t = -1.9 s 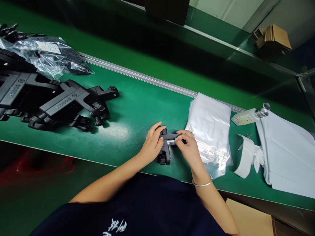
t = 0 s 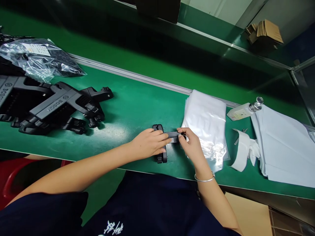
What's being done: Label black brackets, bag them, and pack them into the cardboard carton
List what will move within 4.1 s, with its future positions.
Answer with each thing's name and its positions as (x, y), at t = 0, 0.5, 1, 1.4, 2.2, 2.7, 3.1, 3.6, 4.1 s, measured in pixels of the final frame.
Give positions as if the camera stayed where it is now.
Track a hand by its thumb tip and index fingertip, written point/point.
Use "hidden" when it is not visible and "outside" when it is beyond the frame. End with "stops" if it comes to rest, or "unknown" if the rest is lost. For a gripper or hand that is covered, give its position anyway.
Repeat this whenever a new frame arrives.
black plastic bracket: (166, 139) (165, 141) (181, 155) (239, 173) (216, 160) (208, 159) (176, 152) (181, 138) (174, 137)
clear plastic bag: hidden hidden (219, 129) (209, 127) (143, 142) (146, 109) (169, 122) (175, 125) (175, 139)
small black-and-white label: (169, 140) (169, 141) (180, 163) (239, 176) (217, 165) (210, 167) (178, 153) (182, 144) hidden
left hand: (166, 150)/(172, 141) (151, 146)/(157, 137) (180, 147)/(181, 134) (200, 129)/(197, 132) (156, 153)/(162, 143) (152, 117)/(154, 115) (157, 141)/(166, 136) (170, 146)/(181, 140) (202, 175)/(208, 170)
right hand: (180, 135)/(178, 132) (175, 142)/(173, 132) (189, 170)/(190, 149) (251, 188)/(236, 174) (230, 175)/(221, 162) (223, 175)/(211, 163) (185, 155)/(181, 160) (190, 148)/(195, 137) unknown

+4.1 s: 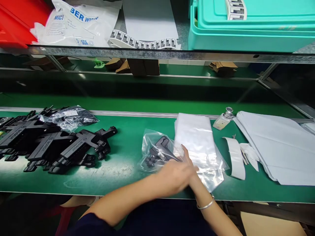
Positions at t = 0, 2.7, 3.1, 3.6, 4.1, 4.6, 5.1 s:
black plastic bracket: (161, 152) outside hidden hidden hidden hidden hidden
black plastic bracket: (80, 146) (80, 146) (80, 146) (90, 139) (174, 159) (189, 166) (174, 161)
clear plastic bag: (160, 152) outside hidden hidden hidden hidden hidden

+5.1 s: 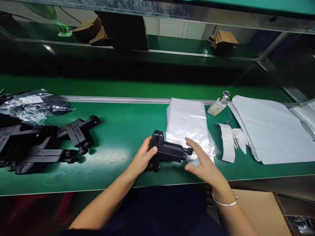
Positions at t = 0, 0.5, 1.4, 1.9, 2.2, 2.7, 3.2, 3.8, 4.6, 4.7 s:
black plastic bracket: (166, 151) (159, 151) (159, 156) (167, 157) (167, 158) (158, 158) (158, 156) (161, 155) (159, 150) (157, 150)
left hand: (157, 145)/(159, 138) (146, 146)/(151, 140) (151, 167)/(150, 147) (156, 167)/(158, 151) (156, 167)/(159, 151) (144, 153)/(148, 144) (149, 161)/(146, 145) (150, 160)/(149, 144) (142, 138)/(148, 138) (142, 138)/(148, 138)
right hand: (185, 159)/(184, 144) (183, 155)/(180, 149) (186, 159)/(186, 151) (187, 155)/(187, 148) (188, 155)/(188, 149) (187, 161)/(184, 153) (185, 154)/(182, 152) (185, 155)/(182, 149) (179, 153)/(179, 152) (179, 153)/(177, 149)

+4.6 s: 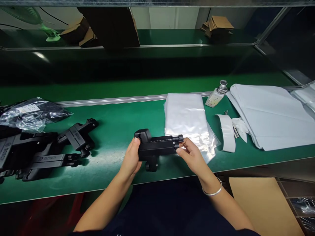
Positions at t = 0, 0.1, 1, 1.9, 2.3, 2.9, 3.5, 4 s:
black plastic bracket: (155, 147) (154, 147) (160, 146) (154, 146) (151, 138) (152, 145) (151, 142) (146, 142)
left hand: (137, 137)/(145, 136) (137, 136)/(145, 136) (143, 139)/(150, 135) (135, 132)/(144, 136) (137, 127)/(147, 132) (134, 136)/(143, 132) (131, 126)/(142, 131) (124, 134)/(136, 129)
right hand: (177, 147)/(177, 147) (176, 147)/(174, 144) (181, 138)/(178, 137) (175, 148)/(174, 144) (160, 159)/(158, 157) (175, 145)/(172, 139) (161, 161)/(158, 153) (177, 140)/(176, 129)

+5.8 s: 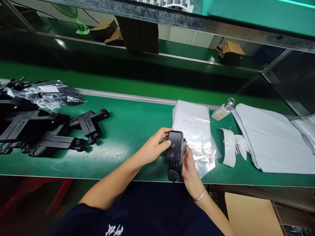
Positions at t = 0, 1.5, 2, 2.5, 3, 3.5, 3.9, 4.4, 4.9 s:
black plastic bracket: (176, 151) (168, 148) (155, 146) (153, 138) (159, 139) stops
white label backing strip: (229, 147) (229, 147) (229, 147) (225, 149) (203, 167) (201, 175) (200, 166) (198, 167) (198, 143)
small black-and-white label: hidden hidden hidden hidden (209, 148) (213, 157) (210, 156) (209, 157) (229, 162)
left hand: (173, 144)/(175, 132) (155, 139)/(163, 140) (151, 132)/(153, 131) (155, 132)/(156, 127) (211, 153)/(201, 157) (217, 159)/(208, 160) (216, 158)/(206, 158) (214, 160)/(202, 159) (205, 155)/(205, 146)
right hand: (185, 146)/(174, 140) (186, 150)/(185, 145) (199, 153)/(200, 140) (232, 146)/(229, 138) (217, 162)/(214, 157) (214, 164)/(209, 171) (212, 163)/(211, 166) (213, 162)/(213, 163) (227, 164)/(224, 159)

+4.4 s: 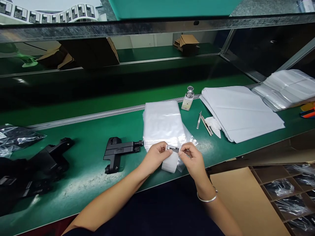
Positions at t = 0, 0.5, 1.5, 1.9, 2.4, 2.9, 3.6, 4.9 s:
black plastic bracket: (119, 150) (119, 150) (125, 158) (121, 162) (121, 162) (120, 163) (120, 162) (122, 160)
white label backing strip: (170, 161) (168, 138) (193, 129) stops
small black-and-white label: (173, 149) (191, 147) (142, 156) (125, 159) (127, 160) (126, 160) (126, 160) (129, 159)
left hand: (176, 151)/(168, 153) (170, 149)/(169, 140) (120, 159)/(118, 146) (118, 158)/(118, 150) (118, 158)/(118, 150) (118, 158)/(118, 150) (117, 158)/(118, 150) (123, 174)/(129, 164)
right hand: (179, 152)/(179, 153) (188, 150)/(187, 146) unknown

